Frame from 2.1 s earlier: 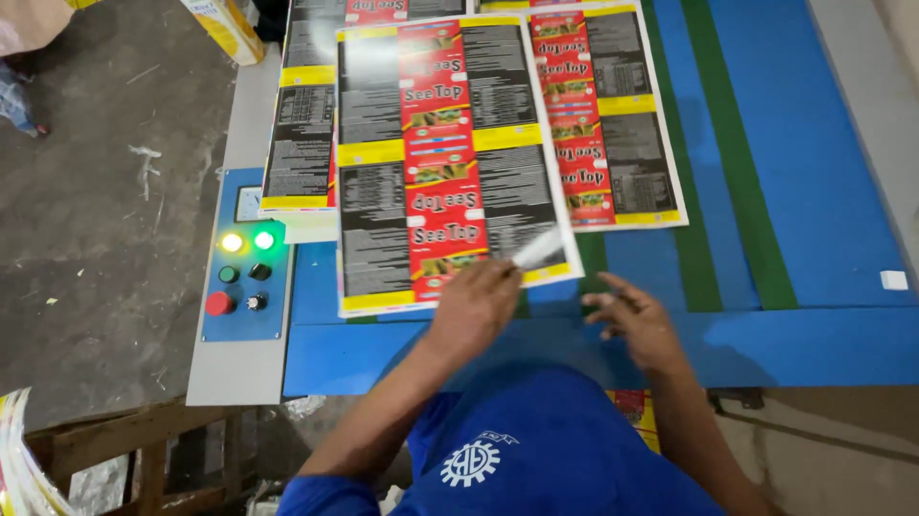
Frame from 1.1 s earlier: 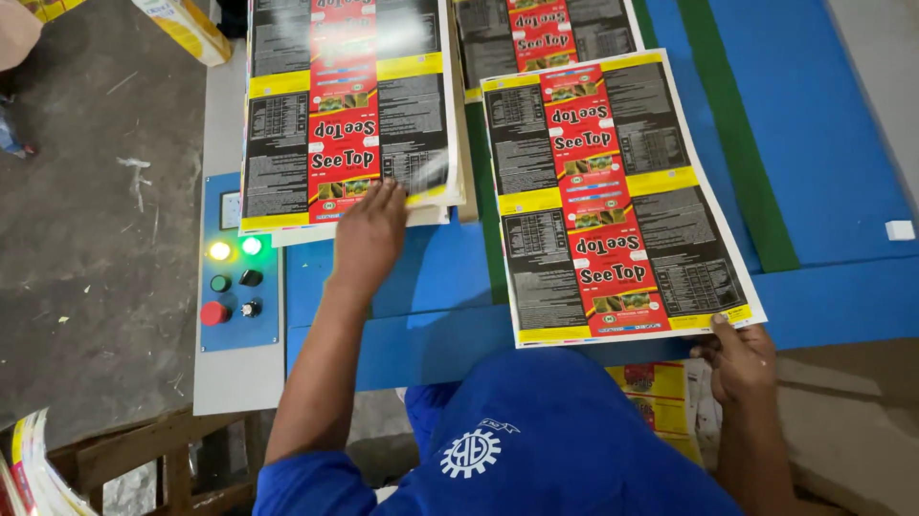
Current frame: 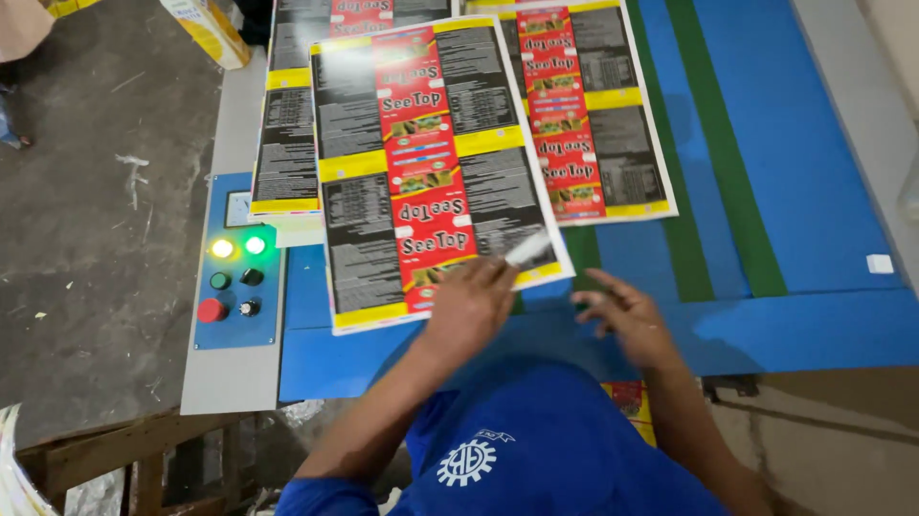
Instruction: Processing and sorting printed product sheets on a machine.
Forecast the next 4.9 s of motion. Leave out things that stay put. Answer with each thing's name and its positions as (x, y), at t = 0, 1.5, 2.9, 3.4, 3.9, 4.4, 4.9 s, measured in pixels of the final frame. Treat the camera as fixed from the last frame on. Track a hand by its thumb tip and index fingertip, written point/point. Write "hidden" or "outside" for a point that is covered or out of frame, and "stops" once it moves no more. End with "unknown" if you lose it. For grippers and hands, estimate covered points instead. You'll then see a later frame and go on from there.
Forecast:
printed SeeTop sheet: (427, 162) (581, 178) (548, 30) (548, 30) (548, 30) hidden hidden
printed SeeTop sheet: (297, 83) (390, 112) (585, 189) (582, 202) (567, 145) (567, 48) (567, 48)
printed SeeTop sheet: hidden hidden (355, 75) (355, 75) (363, 92) (450, 168) (566, 185)
left hand: (511, 291)/(514, 265) (439, 224)/(433, 229) (441, 237)/(413, 192) (415, 210)/(409, 190) (403, 204)/(402, 203) (558, 309)/(555, 287) (437, 226)/(417, 187)
right hand: (597, 293)/(593, 268) (676, 285)/(667, 287) (695, 322)/(689, 312) (689, 326)/(682, 320) (660, 248)/(655, 239) (568, 296)/(556, 284) (678, 314)/(672, 308)

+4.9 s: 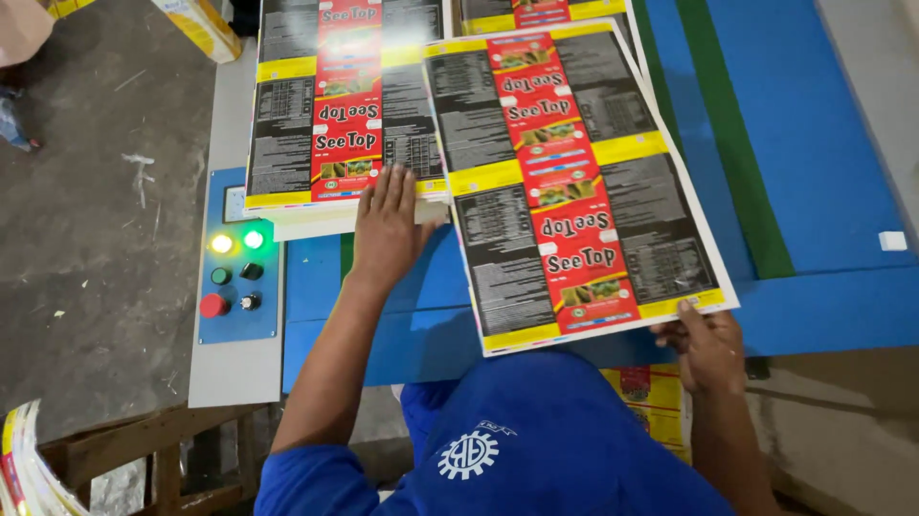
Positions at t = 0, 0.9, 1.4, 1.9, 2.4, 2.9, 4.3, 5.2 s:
printed SeeTop sheet: (563, 175) (569, 150) (582, 67) (582, 67) (582, 67) (582, 67) hidden hidden
printed SeeTop sheet: (349, 64) (374, 107) (431, 150) (528, 171) (593, 191) (569, 163) outside outside
printed SeeTop sheet: hidden hidden (293, 77) (293, 77) (346, 70) (368, 103) (582, 176) (561, 126)
printed SeeTop sheet: hidden hidden hidden hidden hidden hidden (345, 73) (375, 107)
left hand: (435, 218)/(414, 179) (438, 217)/(433, 217) (518, 289)/(520, 273) (460, 219)/(452, 200) (400, 197)/(395, 186) (432, 213)/(423, 221) (427, 227)/(399, 189) (444, 219)/(436, 225)
right hand: (682, 302)/(677, 297) (666, 252)/(659, 251) (591, 289)/(585, 269) (659, 291)/(653, 286) (709, 318)/(701, 309) (673, 270)/(669, 266) (701, 313)/(697, 301) (668, 228)/(660, 223)

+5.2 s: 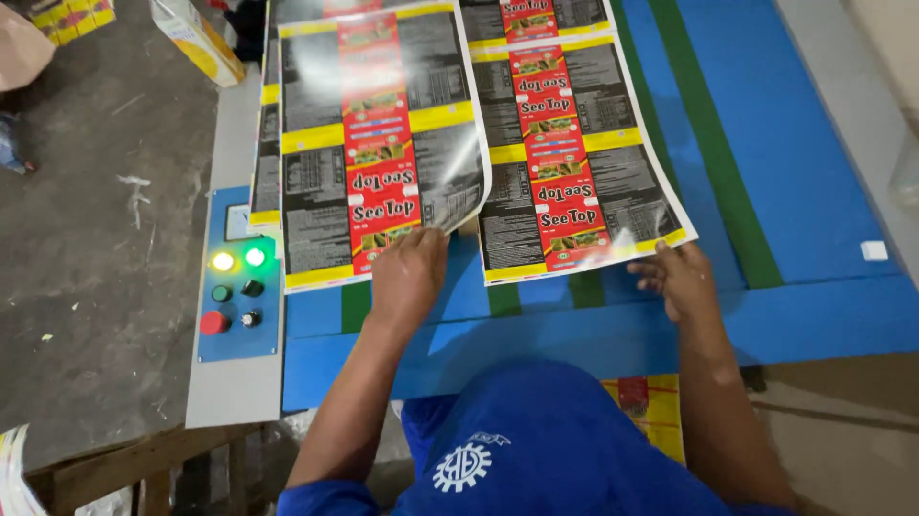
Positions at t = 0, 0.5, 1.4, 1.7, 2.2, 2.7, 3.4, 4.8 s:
printed SeeTop sheet: (557, 151) (505, 85) (505, 85) (505, 85) (505, 85) hidden hidden hidden
printed SeeTop sheet: (379, 132) (458, 181) (581, 213) (572, 213) (551, 141) (545, 69) (545, 69) hidden
printed SeeTop sheet: hidden (312, 83) (345, 95) (364, 109) (377, 139) (459, 184) (587, 204) (535, 41)
printed SeeTop sheet: hidden hidden hidden hidden hidden (330, 87) (330, 87) (462, 178)
left hand: (444, 238)/(436, 243) (556, 323)/(551, 307) (396, 216)/(396, 202) (411, 215)/(406, 222) (436, 251)/(436, 242) (553, 326)/(555, 299) (414, 230)/(394, 196) (553, 326)/(554, 301)
right hand: (660, 246)/(652, 241) (583, 309)/(571, 300) (697, 340)/(696, 327) (684, 335)/(676, 329) (651, 245)/(646, 233) (584, 305)/(574, 295) (700, 335)/(693, 323) (582, 304)/(570, 298)

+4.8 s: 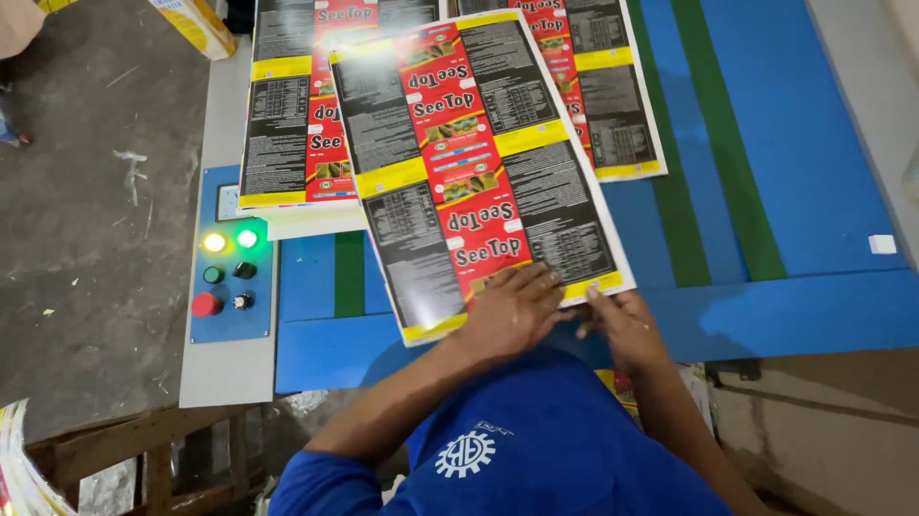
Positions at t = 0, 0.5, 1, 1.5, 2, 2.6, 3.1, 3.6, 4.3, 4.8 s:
printed SeeTop sheet: (467, 168) (574, 174) (589, 195) (565, 133) (549, 12) (549, 12) (549, 12) (549, 12) hidden hidden
printed SeeTop sheet: (309, 69) (309, 69) (356, 68) (388, 111) (463, 155) (575, 174) (585, 198) (565, 136) (561, 27) (561, 27)
printed SeeTop sheet: hidden hidden hidden hidden (331, 59) (331, 59) (354, 63) (373, 100) (479, 168) (586, 175)
left hand: (557, 317)/(558, 292) (421, 216)/(390, 171) (375, 177)/(376, 180) (436, 222)/(431, 218) (535, 300)/(540, 275) (436, 217)/(408, 169) (392, 178)/(389, 178) (433, 219)/(427, 220) (531, 289)/(531, 263) (421, 215)/(391, 173)
right hand: (587, 294)/(574, 287) (689, 307)/(684, 299) (699, 326)/(690, 313) (661, 233)/(653, 229) (574, 297)/(564, 278) (688, 308)/(680, 303) (689, 318)/(680, 317) (659, 233)/(649, 231) (600, 284)/(594, 265) (712, 306)/(712, 291)

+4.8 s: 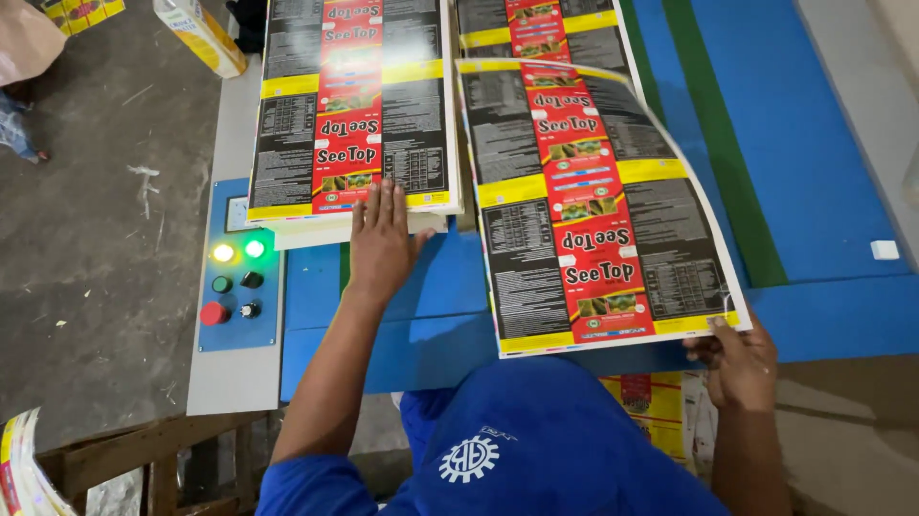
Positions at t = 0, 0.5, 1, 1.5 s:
printed SeeTop sheet: (586, 189) (581, 205) (562, 145) (547, 94)
printed SeeTop sheet: (350, 80) (349, 82) (360, 106) (370, 120)
left hand: (426, 229)/(397, 188) (378, 176)/(377, 183) (419, 238)/(410, 222) (443, 242)/(446, 216)
right hand: (716, 318)/(716, 302) (708, 324)/(706, 303) (675, 241)/(669, 233) (597, 287)/(593, 264)

